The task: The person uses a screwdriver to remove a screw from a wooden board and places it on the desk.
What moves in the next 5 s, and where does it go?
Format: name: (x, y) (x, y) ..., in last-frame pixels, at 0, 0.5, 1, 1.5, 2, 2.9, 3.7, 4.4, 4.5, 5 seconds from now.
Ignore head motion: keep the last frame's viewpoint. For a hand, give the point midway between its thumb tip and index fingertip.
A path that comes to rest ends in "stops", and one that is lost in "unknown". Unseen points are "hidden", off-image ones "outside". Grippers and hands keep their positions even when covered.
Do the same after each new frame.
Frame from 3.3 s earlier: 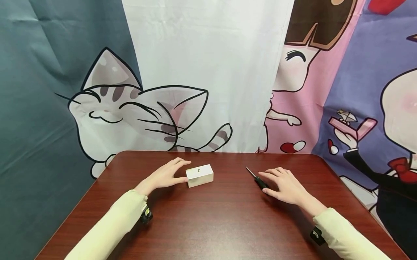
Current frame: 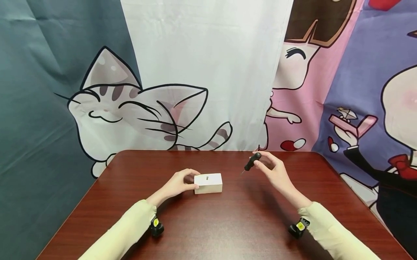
small pale wooden block: (208, 183) (216, 189) (221, 195) (223, 197) stops
black-handled screwdriver: (250, 164) (243, 167) (236, 167) (233, 171) (234, 171) (231, 172) stops
small metal screw: (207, 178) (215, 183) (221, 189) (222, 191) stops
left hand: (199, 182) (207, 187) (211, 193) (213, 196) stops
right hand: (254, 159) (245, 157) (241, 155) (238, 160) (238, 158) (232, 160) (231, 160) stops

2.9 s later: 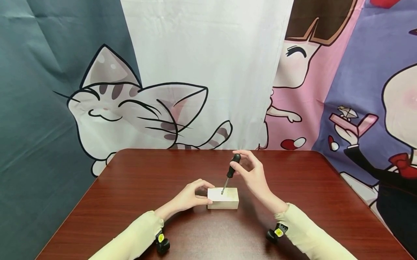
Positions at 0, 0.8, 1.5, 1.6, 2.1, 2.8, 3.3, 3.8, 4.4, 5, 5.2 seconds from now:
right hand: (232, 158) (231, 159) (229, 157) (229, 158) (228, 157) (226, 162) (225, 162) (225, 161) (226, 157) (224, 159) (223, 159)

